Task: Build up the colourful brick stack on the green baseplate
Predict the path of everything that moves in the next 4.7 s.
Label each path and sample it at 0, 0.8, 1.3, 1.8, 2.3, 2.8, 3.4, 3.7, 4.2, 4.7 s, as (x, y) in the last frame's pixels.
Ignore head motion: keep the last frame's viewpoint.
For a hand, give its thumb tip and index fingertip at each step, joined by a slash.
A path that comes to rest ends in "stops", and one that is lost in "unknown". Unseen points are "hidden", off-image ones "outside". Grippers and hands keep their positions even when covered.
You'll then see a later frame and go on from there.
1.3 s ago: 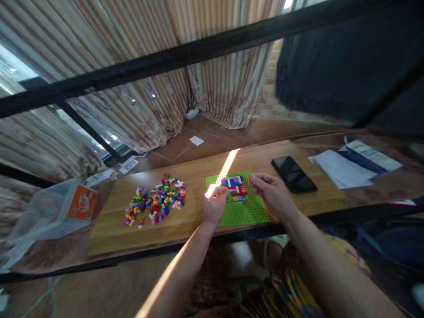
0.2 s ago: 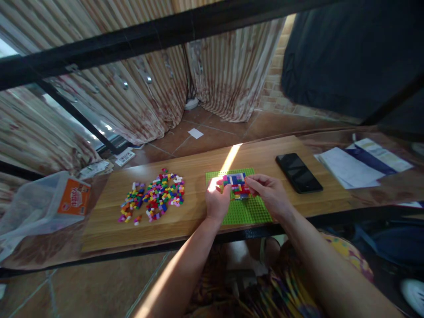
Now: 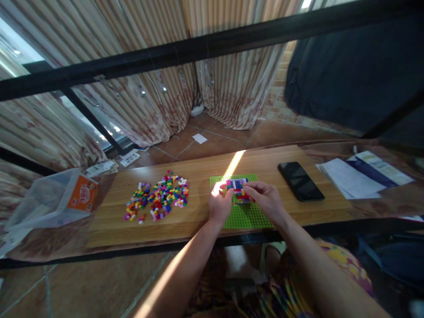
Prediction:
left hand: (231, 189)/(227, 186) (232, 203)/(232, 202) (231, 198)/(230, 198) (226, 203)/(225, 200) (231, 206)/(235, 198) (232, 208)/(236, 197) (233, 208)/(236, 196) (231, 207)/(233, 198) (227, 199)/(229, 200) (232, 197)/(236, 196)
right hand: (244, 186)/(243, 188) (231, 203)/(224, 201) (233, 199)/(229, 200) (237, 194)/(235, 195) (237, 193)/(236, 196) (238, 191)/(237, 192) stops

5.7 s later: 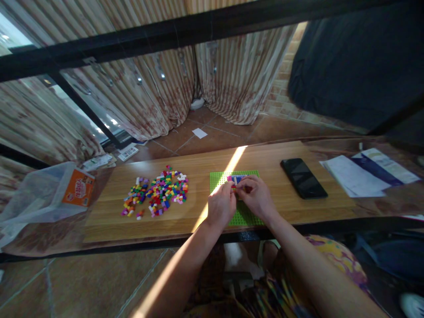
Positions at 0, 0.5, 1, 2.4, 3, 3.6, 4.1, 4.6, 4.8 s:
left hand: (232, 193)/(235, 186) (233, 192)/(233, 180) (233, 195)/(233, 183) (182, 197)/(185, 193) (231, 192)/(235, 193) (231, 193)/(233, 194) (230, 193)/(233, 197) (230, 194)/(233, 196) (219, 200)/(221, 195)
right hand: (238, 188)/(236, 190) (237, 188)/(235, 189) (236, 188)/(235, 189) (245, 186)/(243, 187) (248, 184)/(246, 186) (238, 193)/(236, 192) stops

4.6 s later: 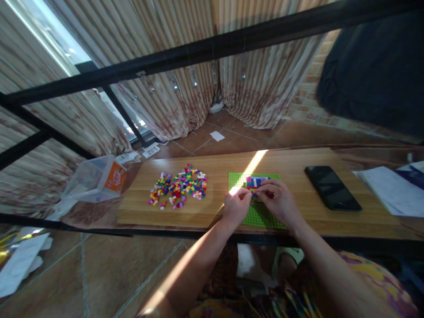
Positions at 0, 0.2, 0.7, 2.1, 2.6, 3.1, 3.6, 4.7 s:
small purple brick: hidden hidden (181, 205) (249, 213) (265, 189) hidden hidden hidden
left hand: (249, 194)/(252, 197) (237, 199)/(240, 195) (180, 209)/(180, 205) (253, 207)/(249, 206) (219, 199)/(221, 199) (210, 197)/(213, 196) (235, 201)/(238, 191) (248, 207)/(248, 192)
right hand: (257, 191)/(256, 193) (258, 193)/(258, 193) (260, 193)/(260, 194) (251, 207)/(250, 208) (267, 189)/(263, 188) (252, 190)/(249, 192) (251, 189)/(248, 191) (259, 191)/(252, 191)

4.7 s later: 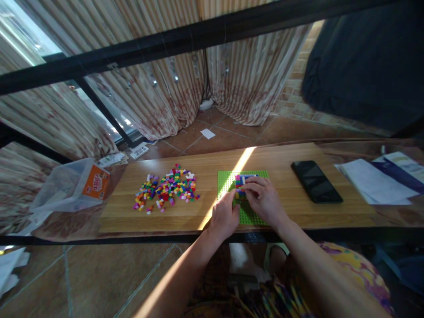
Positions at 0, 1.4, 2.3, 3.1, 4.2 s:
left hand: (238, 206)/(237, 191) (200, 198)/(203, 198) (234, 189)/(238, 189) stops

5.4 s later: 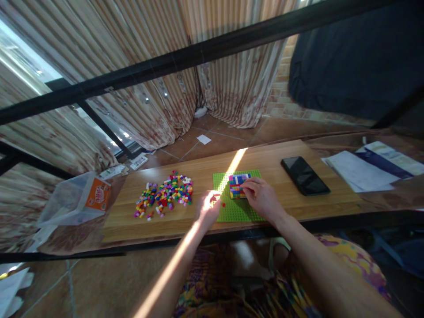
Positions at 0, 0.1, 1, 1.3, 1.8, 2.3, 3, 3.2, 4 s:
small red brick: (223, 205) (224, 205) (232, 191) (230, 188) hidden hidden hidden hidden hidden
left hand: (221, 201)/(222, 197) (224, 208)/(225, 203) (231, 194)/(235, 193) (231, 193)/(232, 193) (231, 189)/(232, 193) (233, 190)/(233, 193) (189, 193)/(191, 187) (178, 195)/(178, 188) (144, 192)/(146, 187)
right hand: (245, 189)/(241, 191) (245, 188)/(240, 191) (247, 187)/(242, 188) (247, 187)/(242, 188) (260, 181)/(255, 177) (258, 187)/(252, 179) (239, 189)/(235, 181) (238, 190)/(234, 183) (174, 188)/(179, 178)

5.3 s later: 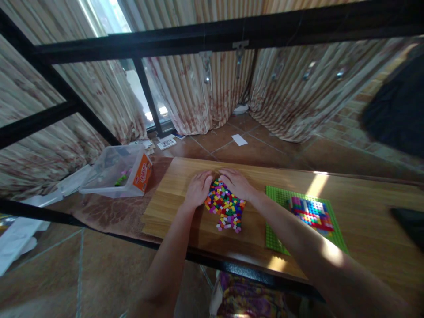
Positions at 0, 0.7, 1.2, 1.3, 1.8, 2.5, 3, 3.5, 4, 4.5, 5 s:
pile of loose colourful bricks: (225, 204) (227, 215) (226, 213) (226, 211) (225, 205) stops
long pale blue brick: hidden hidden (214, 206) (215, 205) (252, 208) (270, 220) (280, 225) (330, 234) (314, 221) (307, 219) (307, 218)
left hand: (210, 178)/(213, 174) (214, 181)/(222, 178) (211, 180)/(218, 175) (207, 180)/(213, 175) (254, 212)/(252, 213) (269, 222)/(265, 230) (256, 209)/(253, 220) (237, 202)/(233, 202) (242, 205)/(240, 197) (296, 217)/(293, 215) (301, 216)/(296, 218)
right hand: (221, 177)/(217, 173) (228, 193)/(222, 188) (218, 209)/(214, 207) (220, 207)/(215, 206) (258, 217)/(253, 210) (278, 230)/(269, 227) (292, 234)/(279, 226) (346, 244)/(334, 239) (321, 227)/(315, 226) (322, 225)/(318, 224) (319, 223)/(317, 224)

